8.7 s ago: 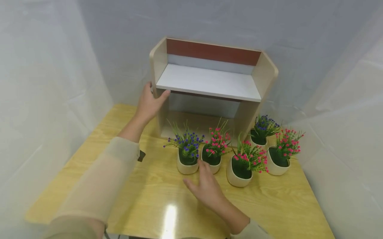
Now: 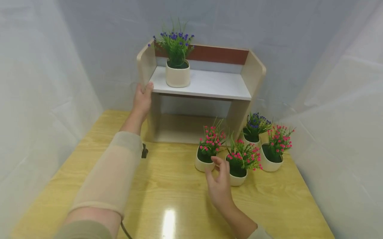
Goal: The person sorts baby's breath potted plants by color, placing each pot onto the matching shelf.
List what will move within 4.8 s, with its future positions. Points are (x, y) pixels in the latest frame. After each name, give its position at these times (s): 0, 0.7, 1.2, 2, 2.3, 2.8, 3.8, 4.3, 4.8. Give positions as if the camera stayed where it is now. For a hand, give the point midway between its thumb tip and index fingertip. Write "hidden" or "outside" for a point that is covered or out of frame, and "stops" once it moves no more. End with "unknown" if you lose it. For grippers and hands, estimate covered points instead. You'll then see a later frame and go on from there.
pink flower plant in cream pot: (208, 149) (208, 149) (208, 149) (207, 149) (205, 148) (198, 142) (179, 133) (177, 129) (175, 125)
right hand: (203, 162) (209, 160) (207, 156) (200, 155) (198, 154) (191, 149) (174, 140) (172, 135) (170, 131)

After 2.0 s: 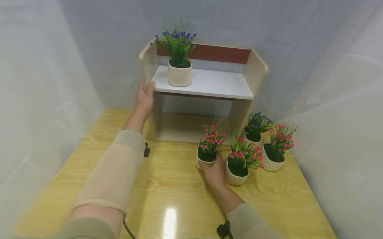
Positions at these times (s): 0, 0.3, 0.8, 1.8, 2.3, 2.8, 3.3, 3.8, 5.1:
pink flower plant in cream pot: (209, 148) (206, 148) (199, 141) (181, 132) (179, 128) (177, 124) (174, 121) stops
right hand: (202, 154) (200, 153) (192, 148) (176, 139) (174, 134) (172, 130) (170, 127) (171, 128) (185, 125)

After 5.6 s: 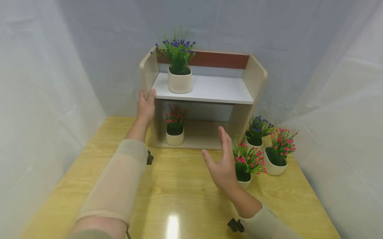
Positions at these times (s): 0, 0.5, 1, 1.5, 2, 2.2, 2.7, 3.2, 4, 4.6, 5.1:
pink flower plant in cream pot: (244, 167) (244, 167) (244, 167) (244, 167) (244, 167) (244, 167) (243, 166) (243, 165) (230, 148) (211, 141) (206, 137)
right hand: (206, 137) (229, 146) (253, 153) (260, 162) (247, 164) (242, 165) (231, 169) (232, 170) (220, 153) (202, 145) (198, 141)

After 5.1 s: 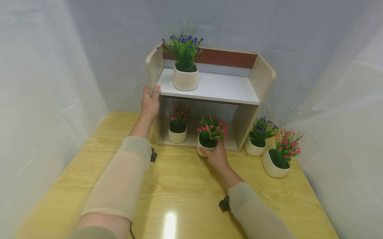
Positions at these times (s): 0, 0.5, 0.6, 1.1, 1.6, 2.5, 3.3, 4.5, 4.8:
pink flower plant in cream pot: (209, 136) (207, 130) (207, 129) (204, 126) stops
right hand: (201, 140) (199, 134) (199, 134) (197, 131) (197, 130) (205, 129) (234, 134) (295, 155) (285, 160)

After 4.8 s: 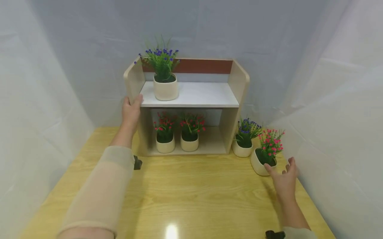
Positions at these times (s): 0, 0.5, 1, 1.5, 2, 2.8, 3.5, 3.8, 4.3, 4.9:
pink flower plant in cream pot: (266, 153) (267, 153) (267, 153) (270, 149) (264, 143) (226, 146) (217, 143) (216, 139) (214, 134) (214, 132)
right hand: (272, 158) (262, 160) (261, 160) (263, 156) (257, 151) (222, 153) (213, 150) (211, 146) (209, 142) (209, 139)

